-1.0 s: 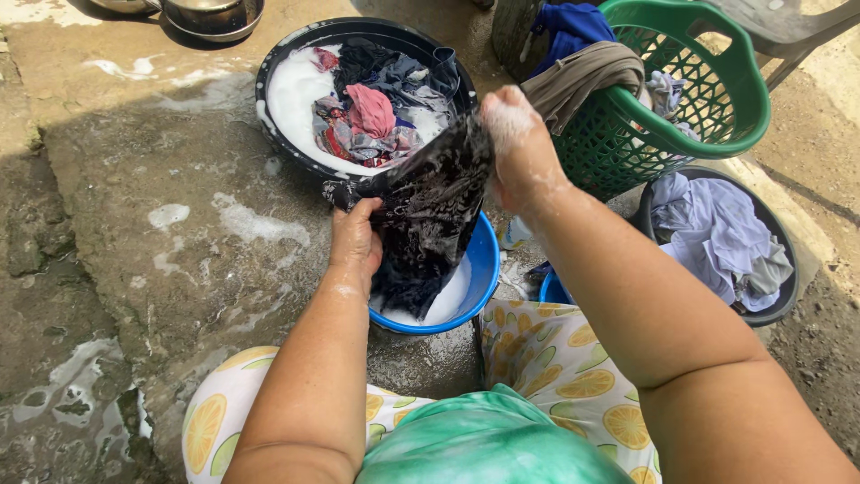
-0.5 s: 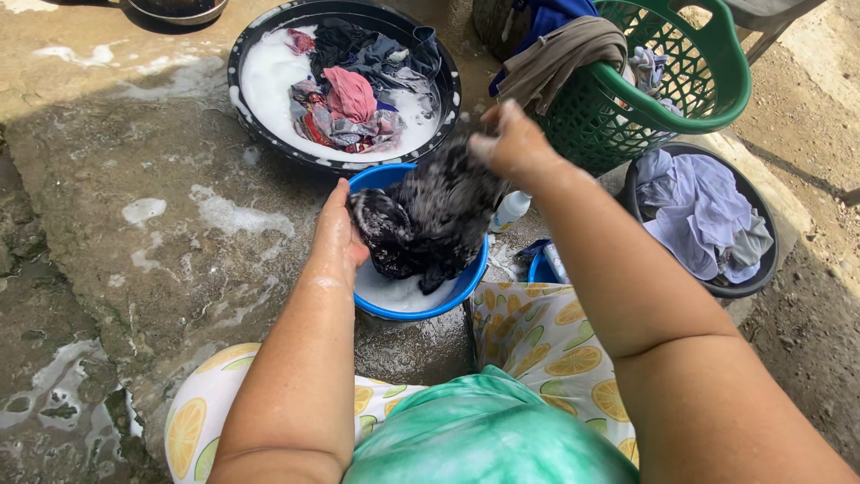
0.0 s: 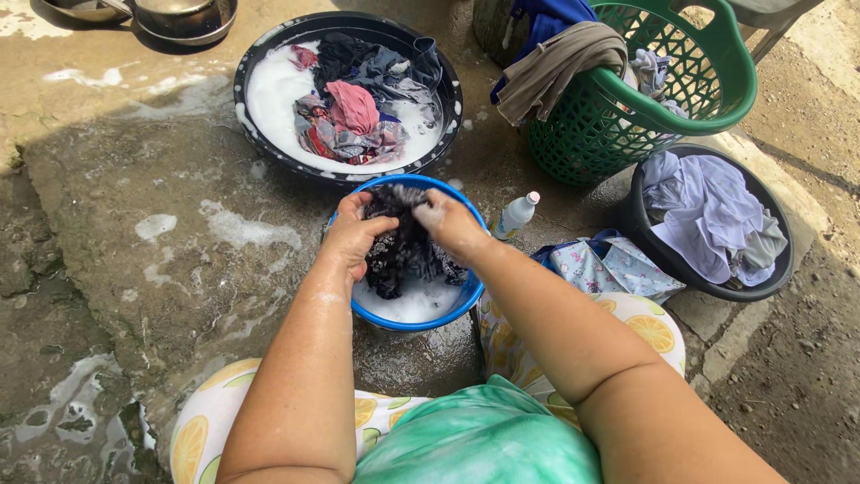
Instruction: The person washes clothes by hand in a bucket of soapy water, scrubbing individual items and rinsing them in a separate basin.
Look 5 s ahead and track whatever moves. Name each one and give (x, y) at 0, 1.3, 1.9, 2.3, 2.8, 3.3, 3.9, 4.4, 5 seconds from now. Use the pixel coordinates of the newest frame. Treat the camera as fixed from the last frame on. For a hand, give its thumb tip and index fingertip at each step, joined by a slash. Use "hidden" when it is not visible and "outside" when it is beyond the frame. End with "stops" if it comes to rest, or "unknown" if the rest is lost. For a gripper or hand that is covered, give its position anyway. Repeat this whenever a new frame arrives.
black floral-print garment: (400, 245) (404, 239) (408, 238) (434, 218) (416, 259) (411, 249) (399, 247) (432, 251) (455, 248)
left hand: (392, 215)/(369, 195) (404, 239)/(390, 250) (407, 226)/(399, 204) (391, 220)/(388, 218) (420, 244)/(418, 225) (415, 243)/(400, 235) (400, 215)/(388, 217) (438, 260)/(421, 243) (470, 258)/(477, 228)
right hand: (412, 211)/(404, 201) (440, 216)/(427, 189) (433, 210)/(423, 185) (503, 144)/(520, 137) (437, 231)/(434, 223) (414, 206)/(414, 188) (417, 219)/(409, 226) (418, 223)/(406, 229) (433, 217)/(414, 221)

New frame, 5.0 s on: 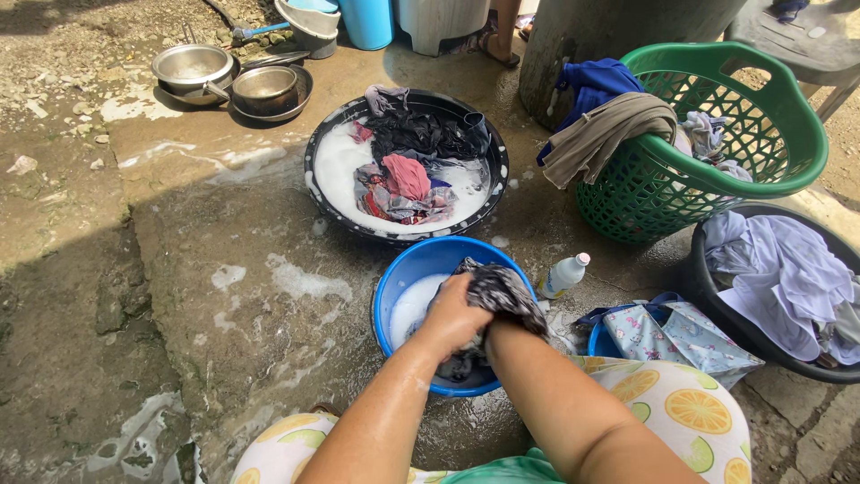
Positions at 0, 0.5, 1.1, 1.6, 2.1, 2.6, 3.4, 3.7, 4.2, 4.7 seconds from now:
black floral-print garment: (490, 307) (472, 313) (482, 318) (474, 295) (457, 293) (468, 282) (438, 293) (461, 298) (443, 327) (448, 277)
left hand: (503, 320)/(511, 290) (472, 316)/(472, 305) (489, 343)/(475, 309) (474, 299)/(479, 265) (452, 285)/(454, 278) (472, 289)/(458, 260) (376, 261)/(394, 266) (366, 265)/(388, 268) (444, 309)/(455, 298) (381, 301)/(390, 274)
right hand: (471, 272)/(453, 276) (464, 285)/(437, 295) (462, 283)/(446, 285) (448, 284)/(434, 292) (457, 277)/(441, 279) (472, 237)/(456, 242) (473, 254)/(468, 263) (540, 194)/(538, 200) (456, 318)/(450, 281) (521, 223)/(515, 226)

